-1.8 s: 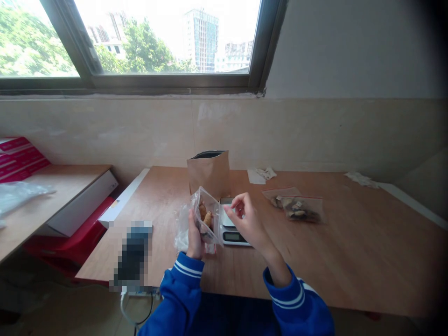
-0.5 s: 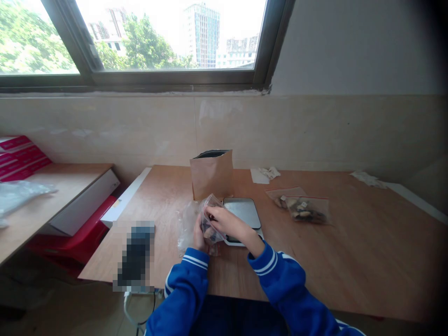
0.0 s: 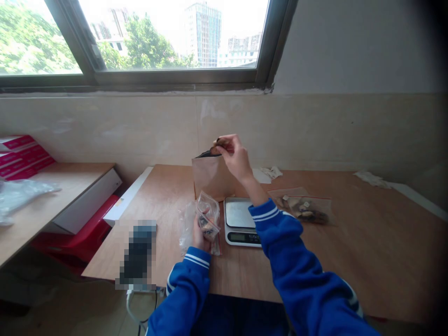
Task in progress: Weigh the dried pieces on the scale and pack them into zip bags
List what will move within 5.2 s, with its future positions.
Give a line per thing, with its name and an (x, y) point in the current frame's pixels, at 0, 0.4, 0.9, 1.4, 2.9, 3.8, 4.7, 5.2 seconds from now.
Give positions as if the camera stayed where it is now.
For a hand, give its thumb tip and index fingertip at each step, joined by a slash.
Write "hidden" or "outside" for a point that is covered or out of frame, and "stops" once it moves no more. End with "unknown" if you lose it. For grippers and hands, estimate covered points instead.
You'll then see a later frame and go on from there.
handful of dark dried pieces: hidden hidden hidden hidden (215, 199) (218, 156) hidden hidden
right hand: (217, 149)/(219, 142) (210, 154)/(208, 149) (210, 164)/(208, 164) unknown

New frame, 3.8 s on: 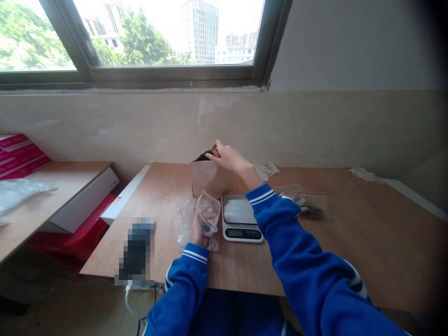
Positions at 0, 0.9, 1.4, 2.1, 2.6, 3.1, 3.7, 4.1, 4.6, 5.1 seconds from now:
clear zip bag with red seal: (208, 213) (207, 214) (210, 213) (214, 213) (214, 212) (218, 214) (229, 221) (209, 220) (203, 224) (203, 224)
dark dried piece: hidden hidden hidden (218, 212) (215, 146) hidden hidden hidden hidden hidden
right hand: (208, 155)/(213, 150) (212, 174)/(206, 174) (210, 238)/(206, 230) (213, 221)/(209, 217) (210, 146)/(209, 142) (222, 186)/(223, 185) (241, 198)/(236, 196) (222, 226)/(224, 230) (252, 213)/(250, 213) (298, 205)/(300, 201)

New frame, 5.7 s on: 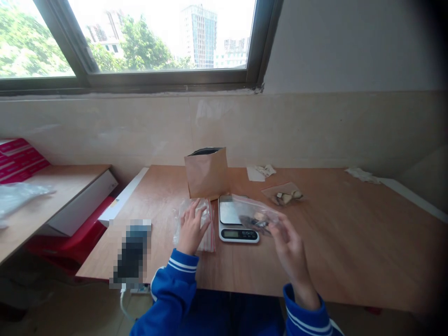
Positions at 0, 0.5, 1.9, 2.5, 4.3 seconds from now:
clear zip bag with red seal: (257, 216) (226, 236) (224, 233) (228, 237) (202, 214)
left hand: (209, 219)/(208, 210) (217, 221)/(221, 230) (224, 229)/(223, 242) (215, 229)/(213, 239) (197, 210)/(208, 208)
right hand: (271, 223)/(267, 213) (246, 251)/(232, 241) (225, 234)/(226, 245) (242, 228)/(246, 240) (197, 223)/(196, 207)

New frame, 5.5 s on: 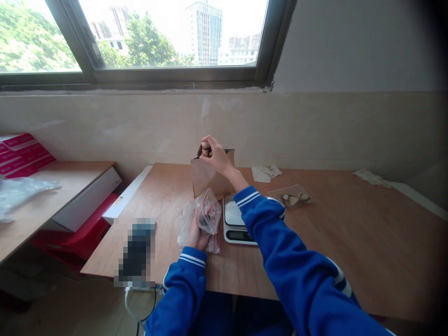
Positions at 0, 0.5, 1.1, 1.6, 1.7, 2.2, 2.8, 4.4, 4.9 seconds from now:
clear zip bag with red seal: (208, 212) (208, 213) (207, 212) (207, 216) (207, 216) (211, 217) (208, 215) (211, 215) (217, 219)
handful of dark dried pieces: hidden hidden hidden hidden (208, 220) (213, 224) (216, 207) hidden hidden
right hand: (205, 154)/(202, 147) (205, 156)/(203, 151) (210, 160)/(208, 158) (208, 219)/(203, 225) (208, 225)/(203, 222) (208, 234)/(203, 219) (209, 213)/(205, 210) (226, 163)/(214, 160) (227, 199)/(224, 202)

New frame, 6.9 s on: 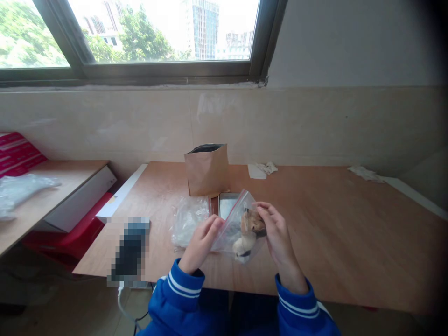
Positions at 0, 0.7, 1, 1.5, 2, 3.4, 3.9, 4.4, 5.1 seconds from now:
clear zip bag with red seal: (242, 227) (226, 228) (226, 225) (233, 230) (245, 230) (201, 213) (201, 214) stops
tan dried slice: hidden hidden hidden hidden (231, 220) (213, 146) (197, 150) hidden hidden
left hand: (221, 221)/(225, 229) (221, 223)/(235, 230) (229, 224)/(233, 240) (224, 226)/(222, 239) (209, 220)/(226, 226) (192, 210)/(201, 206) stops
right hand: (258, 208)/(254, 206) (230, 228)/(233, 238) (229, 230)/(233, 239) (246, 224)/(251, 235) (274, 224)/(274, 238) (216, 152)/(215, 142) (202, 151)/(194, 145) (205, 187)/(199, 194) (197, 217)/(199, 209)

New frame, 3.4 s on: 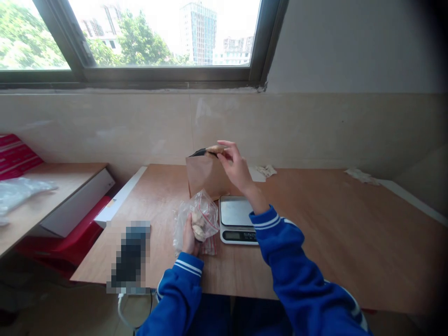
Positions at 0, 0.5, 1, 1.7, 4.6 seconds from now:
tan dried slice: (215, 149) (199, 153) hidden hidden hidden
right hand: (218, 156)/(217, 145) (203, 155)/(196, 148) (207, 190)/(200, 197) (198, 220)/(200, 212) (204, 157)/(200, 155)

